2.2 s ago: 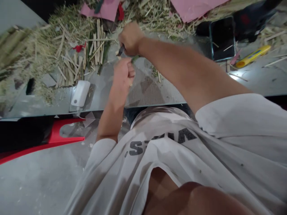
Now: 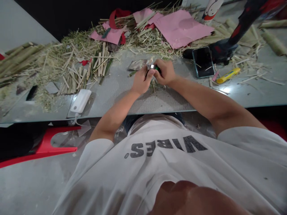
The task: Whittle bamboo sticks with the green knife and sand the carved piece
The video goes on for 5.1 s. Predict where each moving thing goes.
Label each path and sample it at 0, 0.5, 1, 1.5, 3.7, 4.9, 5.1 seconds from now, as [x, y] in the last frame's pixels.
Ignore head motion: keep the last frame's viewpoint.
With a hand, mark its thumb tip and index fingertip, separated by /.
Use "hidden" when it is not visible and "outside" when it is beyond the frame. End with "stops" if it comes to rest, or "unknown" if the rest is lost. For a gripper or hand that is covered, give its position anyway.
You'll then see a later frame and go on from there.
green utility knife: [157, 69] [158, 69] [156, 65] [161, 78] [163, 53] [169, 57] [180, 50]
carved bamboo stick: [146, 70] [146, 71] [143, 62] [144, 64] [126, 68] [147, 78] [155, 108]
left hand: [156, 67]/[152, 74] [155, 67]/[148, 71] [144, 61]/[147, 71] [146, 62]/[144, 75] [129, 51]/[124, 67] [144, 81]/[143, 82] [150, 105]/[148, 108]
right hand: [146, 71]/[147, 69] [149, 69]/[151, 72] [153, 66]/[157, 70] [146, 69]/[154, 76] [157, 58]/[162, 61] [159, 60]/[161, 48] [174, 57]/[175, 43]

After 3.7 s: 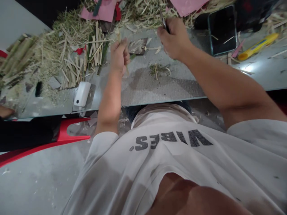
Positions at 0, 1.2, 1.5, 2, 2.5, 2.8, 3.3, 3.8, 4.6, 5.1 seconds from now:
green utility knife: [165, 25] [174, 30] [190, 17] [213, 5] [211, 5] [208, 4] [198, 25] [203, 10] [169, 54] [168, 56]
carved bamboo stick: [122, 53] [148, 62] [158, 98] [166, 59] [167, 67] [168, 74] [181, 81] [163, 38] [150, 54] [155, 58]
brown sandpaper square: [138, 47] [138, 47] [138, 47] [135, 47] [137, 38] stops
left hand: [123, 29]/[120, 52] [145, 67]/[143, 68] [152, 94]/[150, 98] [161, 59]/[159, 61] unknown
right hand: [158, 33]/[165, 37] [161, 37]/[164, 18] [180, 30]/[183, 7] [201, 12]/outside unknown

